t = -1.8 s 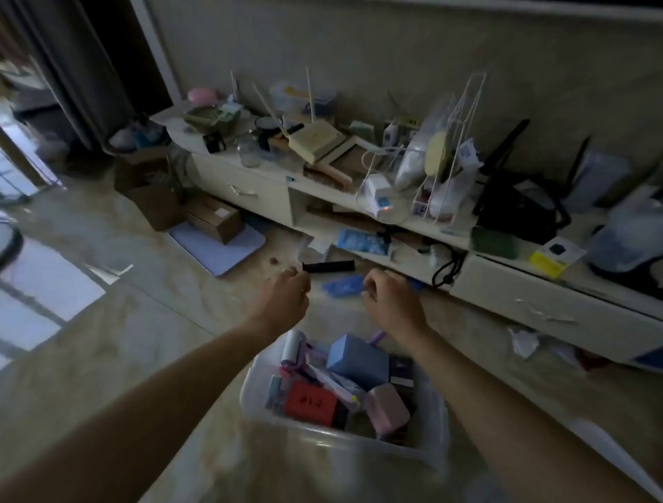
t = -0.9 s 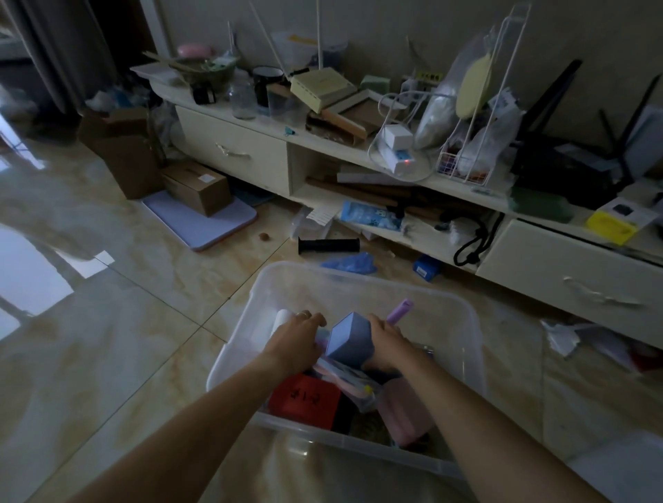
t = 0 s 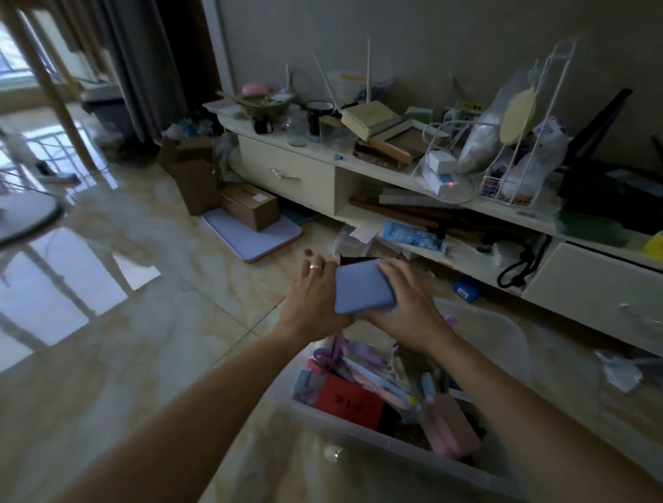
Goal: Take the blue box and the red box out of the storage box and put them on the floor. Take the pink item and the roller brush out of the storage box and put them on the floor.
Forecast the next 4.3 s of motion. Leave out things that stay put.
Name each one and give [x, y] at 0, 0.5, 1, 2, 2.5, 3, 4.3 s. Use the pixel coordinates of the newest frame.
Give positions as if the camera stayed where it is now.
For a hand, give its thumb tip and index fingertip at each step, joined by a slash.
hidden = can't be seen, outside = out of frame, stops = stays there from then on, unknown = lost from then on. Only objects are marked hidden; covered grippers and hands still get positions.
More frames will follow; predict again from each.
blue box: [364, 287] [231, 317] [250, 333] [239, 355] stops
red box with black end: [353, 403] [353, 403] [347, 401] [347, 318] [256, 289] [235, 334] [239, 335]
left hand: [357, 315]/[338, 267] [244, 342]/[202, 330] [268, 357]/[228, 345] [267, 279]/[267, 281] [252, 289]/[250, 282] [223, 331]/[227, 331] [346, 369]/[348, 374]
right hand: [362, 310]/[379, 262] [350, 347]/[350, 348] [335, 410]/[345, 384] [333, 300]/[362, 290] [279, 274]/[280, 281] [268, 341]/[275, 330] [369, 390]/[396, 381]

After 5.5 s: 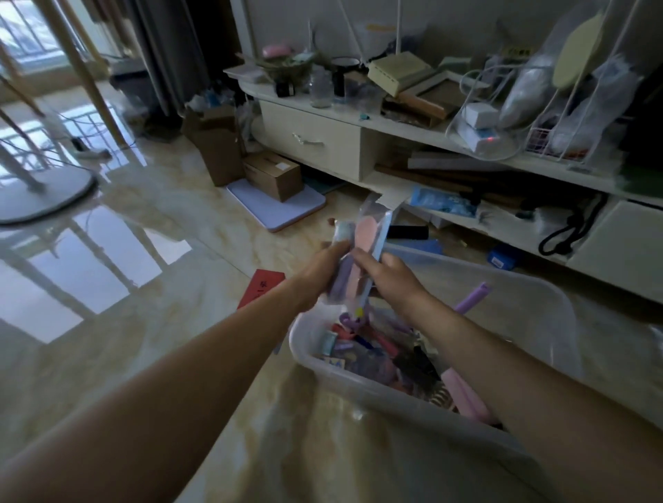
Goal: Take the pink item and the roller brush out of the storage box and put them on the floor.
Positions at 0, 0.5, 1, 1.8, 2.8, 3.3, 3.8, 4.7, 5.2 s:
pink and blue items in clear wrapping: [358, 259] [278, 294] hidden hidden hidden [307, 341] stops
purple lint roller with white roll: [352, 322] [352, 322] [352, 322] [364, 307] [374, 307] [367, 279] [347, 271] [343, 279] [380, 255]
purple lint roller with brown cardboard core: [471, 300] [471, 300] [471, 300] [471, 300] [457, 315] [396, 286] [363, 274] [381, 277] [423, 250]
red lint roller with white roll: [360, 336] [360, 336] [360, 336] [360, 336] [360, 336] [360, 336] [360, 336] [398, 291] [455, 279]
left hand: [348, 238]/[356, 257] [299, 277]/[277, 279] [296, 299]/[304, 309] [333, 274]/[350, 275] [392, 321]/[384, 320] [404, 289]/[403, 313] [370, 299]/[357, 302] [371, 308]/[370, 312] [418, 293]/[405, 291]
right hand: [354, 250]/[351, 263] [317, 288]/[307, 287] [371, 345]/[371, 351] [397, 330]/[399, 323] [481, 329]/[481, 319] [375, 314]/[379, 321] [413, 317]/[412, 320] [388, 318]/[385, 321] [435, 282]/[416, 288]

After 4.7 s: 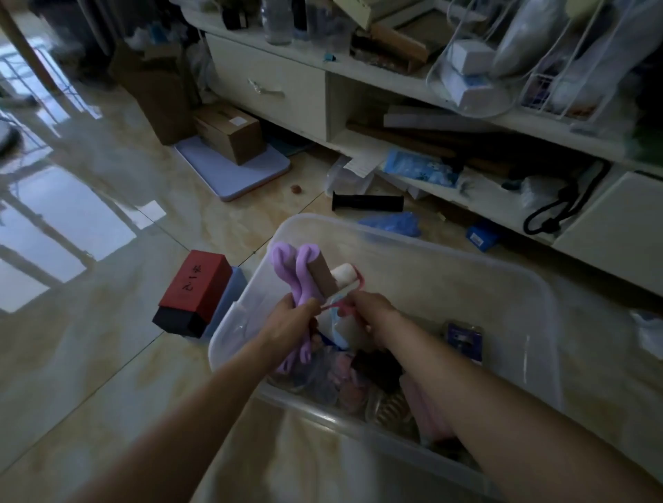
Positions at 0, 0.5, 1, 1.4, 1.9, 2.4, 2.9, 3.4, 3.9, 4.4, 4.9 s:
purple lint roller with white roll: [283, 267] [318, 242] [433, 247] [539, 240] [547, 313] [552, 359] [558, 367] stops
purple lint roller with brown cardboard core: [313, 274] [347, 250] [507, 275] outside [619, 390] [577, 391] outside stops
red lint roller with white roll: [346, 282] [399, 279] [556, 253] outside [660, 400] [584, 369] [581, 389] stops
pink box: [425, 410] [425, 410] [425, 410] [425, 410] [450, 417] [458, 407] [453, 352] [470, 319] outside [563, 436] [555, 431]
left hand: [315, 301]/[316, 305] [364, 290]/[351, 286] [522, 343]/[468, 305] [641, 391]/[580, 305] [460, 424]/[466, 374] [458, 452]/[454, 366] [468, 382]/[441, 311] [505, 357]/[446, 270] [455, 348]/[452, 325] [415, 387]/[408, 375] [399, 367]/[393, 366]
right hand: [341, 308]/[338, 312] [389, 273]/[368, 279] [458, 284]/[474, 275] [587, 291]/[608, 269] [558, 362]/[613, 395] [518, 381]/[543, 383] [618, 329]/[596, 318] [464, 301]/[472, 294] outside [566, 412]/[561, 403] [611, 285]/[598, 281]

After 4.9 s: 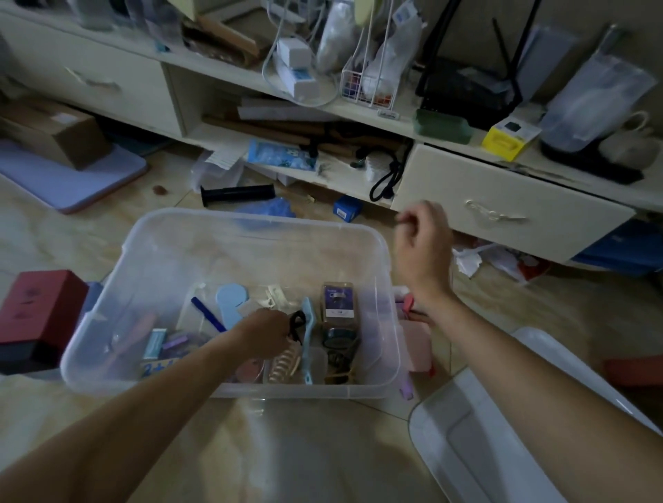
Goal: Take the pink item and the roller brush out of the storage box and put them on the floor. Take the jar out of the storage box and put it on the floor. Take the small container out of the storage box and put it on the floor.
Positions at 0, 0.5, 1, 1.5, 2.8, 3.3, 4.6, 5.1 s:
glass jar with blue label and black lid: [339, 305] [332, 295] [312, 277] [132, 240] [6, 301] stops
small clear container of pastel puffs: [249, 370] [249, 370] [249, 370] [249, 370] [249, 370] [249, 370] [247, 339] [248, 301]
left hand: [285, 331]/[283, 333] [222, 321]/[229, 313] [224, 306]/[231, 275] [157, 265]/[143, 231] [120, 222]/[123, 217] [209, 368]/[207, 349] [195, 380]/[207, 331] [242, 323]/[234, 276]
right hand: [410, 223]/[402, 222] [328, 305]/[343, 296] [293, 291]/[328, 262] [135, 259]/[132, 210] [253, 291]/[254, 289] [278, 339]/[286, 327] [237, 325]/[247, 325] [241, 296]/[263, 302]

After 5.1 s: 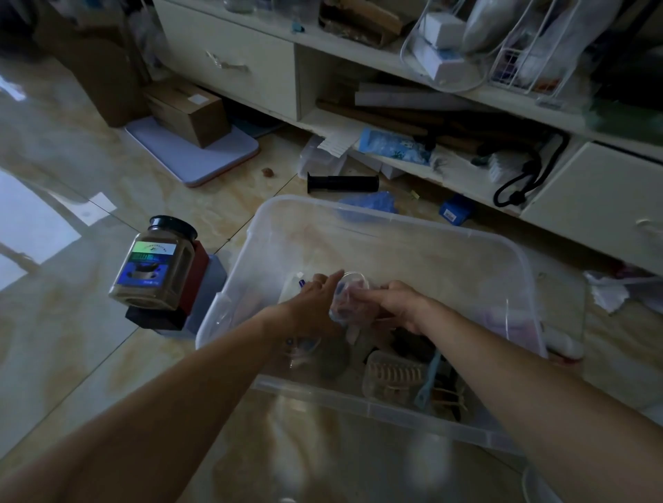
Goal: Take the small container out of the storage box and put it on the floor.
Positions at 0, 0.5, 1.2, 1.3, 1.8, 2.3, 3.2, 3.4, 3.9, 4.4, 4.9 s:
small clear container of pastel puffs: [351, 299] [364, 303] [358, 306] [357, 302] [316, 290] [316, 284] [320, 282] [315, 284] [307, 278] [310, 282] [181, 330]
left hand: [346, 321]/[340, 269] [344, 341]/[351, 290] [366, 308]/[354, 279] [371, 328]/[354, 275] [326, 315]/[312, 257] [326, 314]/[309, 250] [332, 322]/[323, 251] [321, 319]/[316, 256] [330, 307]/[315, 243] [327, 313]/[306, 232] [213, 378]/[192, 276]
right hand: [346, 292]/[362, 300] [354, 306]/[384, 289] [357, 288]/[355, 304] [356, 280]/[347, 299] [323, 368]/[326, 327] [353, 304]/[353, 308] [321, 289]/[331, 261] [328, 280]/[332, 253] [316, 263]/[321, 241] [322, 256]/[315, 266] [287, 230]/[279, 263]

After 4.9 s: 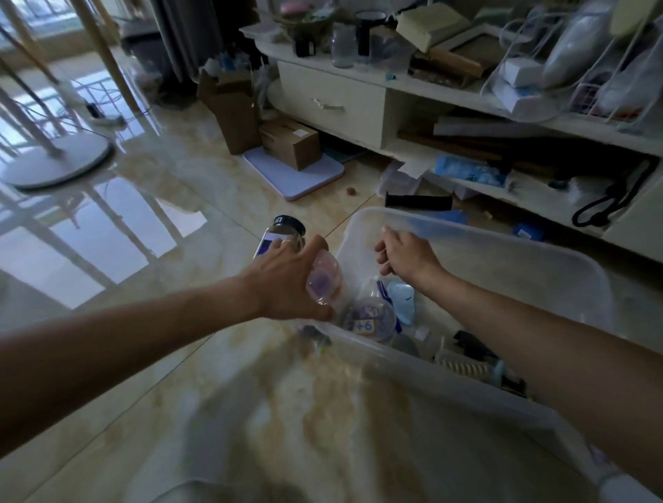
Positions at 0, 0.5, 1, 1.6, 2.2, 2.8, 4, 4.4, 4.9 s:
small clear container of pastel puffs: [323, 278] [284, 343] [289, 355] [302, 337] [282, 349] stops
small clear round container with 2+6 label: [369, 322] [369, 322] [369, 322] [366, 314] [370, 320] [394, 293] [278, 407] [275, 412] [271, 404]
left hand: [338, 316]/[324, 248] [290, 376]/[280, 312] [294, 380]/[288, 324] [315, 346]/[303, 305] [346, 295]/[359, 286] [401, 322]/[385, 259] [281, 449]/[277, 356] [287, 447]/[273, 382] [285, 435]/[266, 361]
right hand: [387, 225]/[377, 251] [387, 274]/[390, 292] [395, 291]/[400, 306] [359, 328]/[376, 294] [368, 323]/[387, 307] [408, 272]/[397, 285] [282, 344]/[282, 344] [282, 385]/[286, 379] [265, 396]/[272, 355]

